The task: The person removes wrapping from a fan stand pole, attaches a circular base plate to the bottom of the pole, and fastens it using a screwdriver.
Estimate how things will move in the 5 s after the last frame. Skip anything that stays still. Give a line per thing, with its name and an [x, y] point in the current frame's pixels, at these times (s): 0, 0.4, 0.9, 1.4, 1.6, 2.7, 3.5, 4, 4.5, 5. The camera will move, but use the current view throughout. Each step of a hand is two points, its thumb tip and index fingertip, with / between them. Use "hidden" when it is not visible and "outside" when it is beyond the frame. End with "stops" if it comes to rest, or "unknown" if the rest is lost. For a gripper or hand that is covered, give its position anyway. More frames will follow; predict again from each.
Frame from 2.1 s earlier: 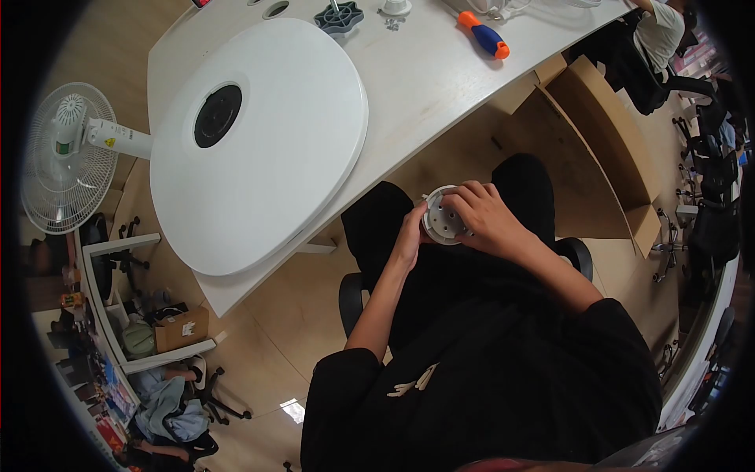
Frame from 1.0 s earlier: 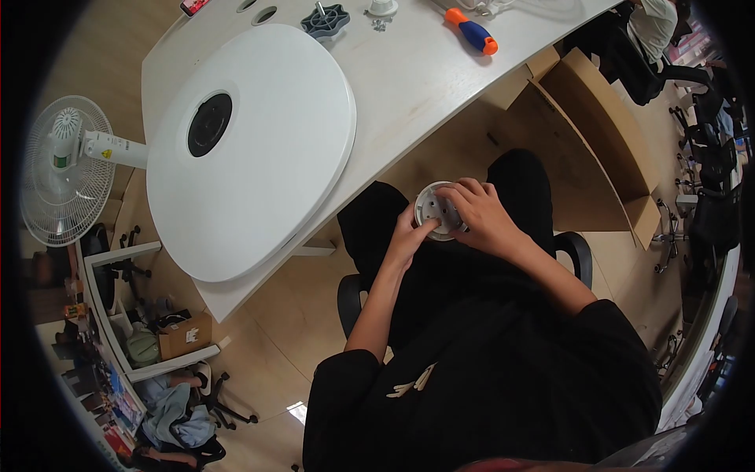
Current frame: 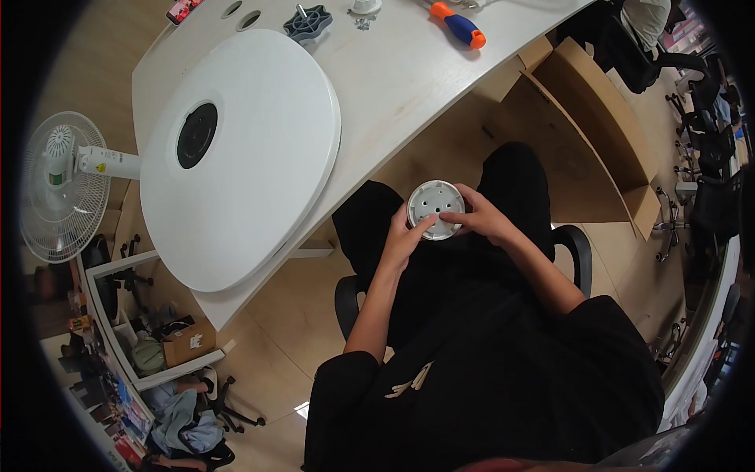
white fan stand pole: [436, 210] [437, 209] [449, 200] [455, 198] [453, 200] [447, 200] stops
round metal plate with holes: [436, 210] [437, 208] [449, 200] [455, 198] [453, 200] [447, 200] stops
left hand: [434, 215]/[426, 195] [435, 214]/[428, 196] [448, 205]/[438, 190] [454, 202]/[446, 189] [452, 204]/[443, 191] stops
right hand: [442, 216]/[442, 195] [442, 214]/[441, 194] [453, 202]/[452, 185] [458, 199]/[459, 186] [455, 201]/[457, 189] [457, 201]/[448, 188] [451, 198]/[449, 188] [450, 197]/[449, 188] [451, 188]/[449, 190] [450, 189]/[450, 191]

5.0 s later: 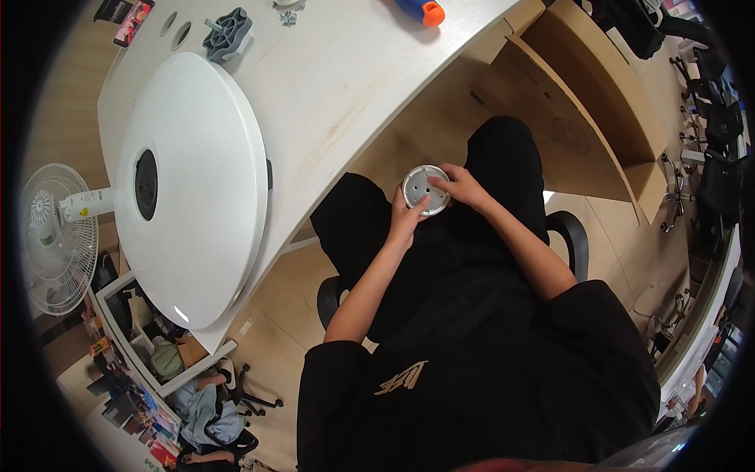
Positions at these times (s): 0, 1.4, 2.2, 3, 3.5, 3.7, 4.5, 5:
orange and blue screwdriver: [415, 5] [415, 5] [388, 34] [430, 33] [500, 197] [481, 194] stops
small silver screw: hidden hidden hidden outside [433, 166] [429, 170] [426, 176] [425, 177]
right hand: [430, 179]/[431, 178] [367, 63]/[367, 50] [394, 55]/[402, 26] [435, 59]/[442, 27] [506, 215]/[507, 195] [486, 206]/[487, 192] stops

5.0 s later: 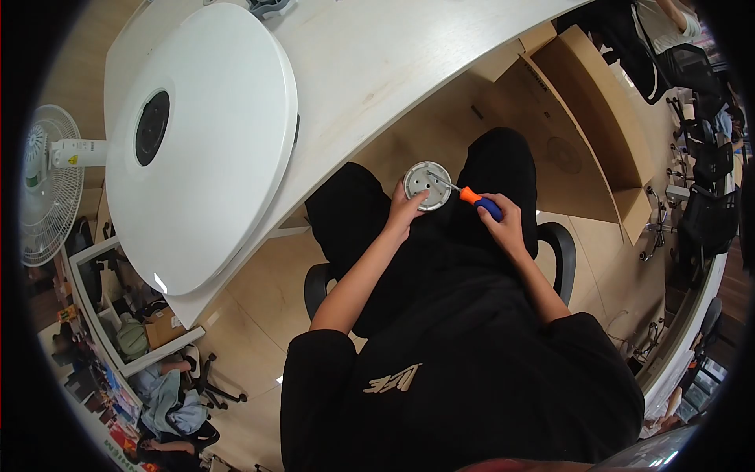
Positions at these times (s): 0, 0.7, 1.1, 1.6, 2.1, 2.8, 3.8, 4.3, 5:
orange and blue screwdriver: [475, 198] [475, 197] [473, 196] [472, 196] [472, 195] [476, 197] [475, 196] [470, 184] [470, 181]
right hand: [481, 209]/[482, 197] [480, 205]/[482, 197] [477, 206]/[480, 195] [478, 201]/[477, 197] [479, 201]/[476, 197] [486, 198]/[478, 203] [485, 195]/[484, 198] [474, 190]/[483, 180] [476, 185]/[484, 173]

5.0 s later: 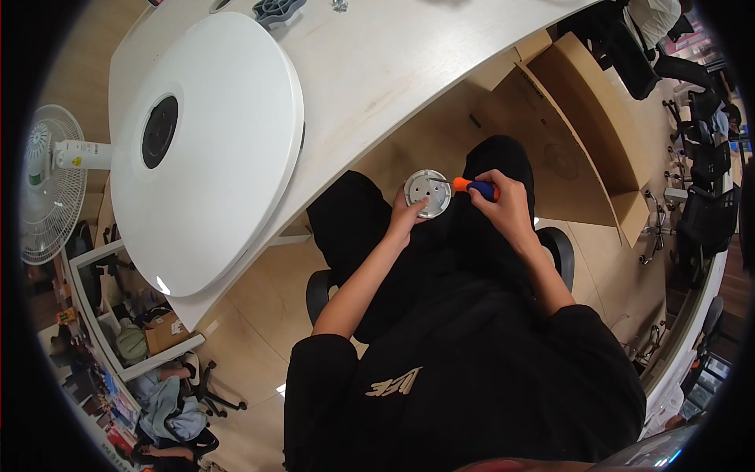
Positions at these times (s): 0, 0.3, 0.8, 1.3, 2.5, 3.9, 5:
orange and blue screwdriver: [468, 186] [467, 186] [468, 186] [468, 186] [469, 186] [484, 174] [536, 153]
right hand: [474, 191]/[482, 179] [474, 192]/[480, 179] [474, 192]/[480, 179] [475, 191]/[481, 178] [476, 191]/[482, 179] [494, 175]/[492, 172] [545, 156]/[543, 155]

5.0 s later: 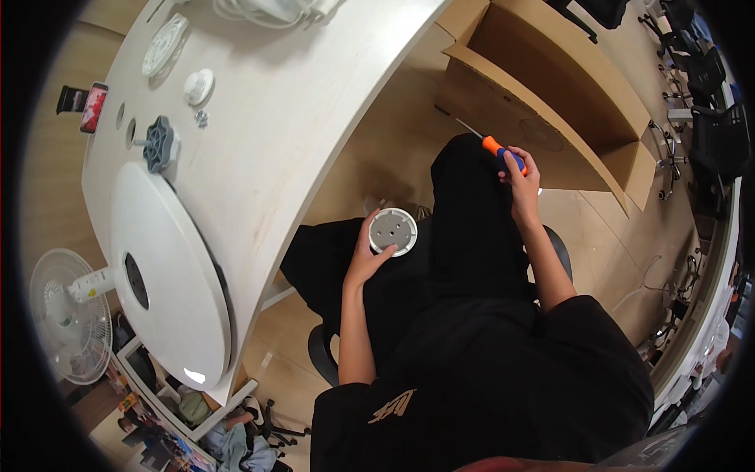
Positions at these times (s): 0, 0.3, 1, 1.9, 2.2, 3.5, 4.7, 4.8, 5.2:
white fan stand pole: [393, 232] [393, 232] [395, 230] [400, 218] [399, 218] [374, 232] stops
round metal plate with holes: [392, 231] [392, 231] [394, 231] [399, 217] [398, 218] [376, 231] [374, 237] stops
orange and blue screwdriver: [497, 150] [502, 148] [444, 130] [446, 124] [466, 120] [408, 202] stops
left hand: [398, 249]/[379, 211] [398, 248]/[378, 212] [401, 240]/[375, 214] [400, 232]/[386, 199] [395, 232]/[389, 205] [383, 245]/[365, 225] [387, 247]/[365, 233] stops
right hand: [507, 153]/[507, 148] [508, 152]/[506, 150] [442, 129]/[443, 131] [447, 123]/[446, 125] [477, 122]/[472, 120] [427, 193]/[408, 195] [422, 194]/[403, 197] stops

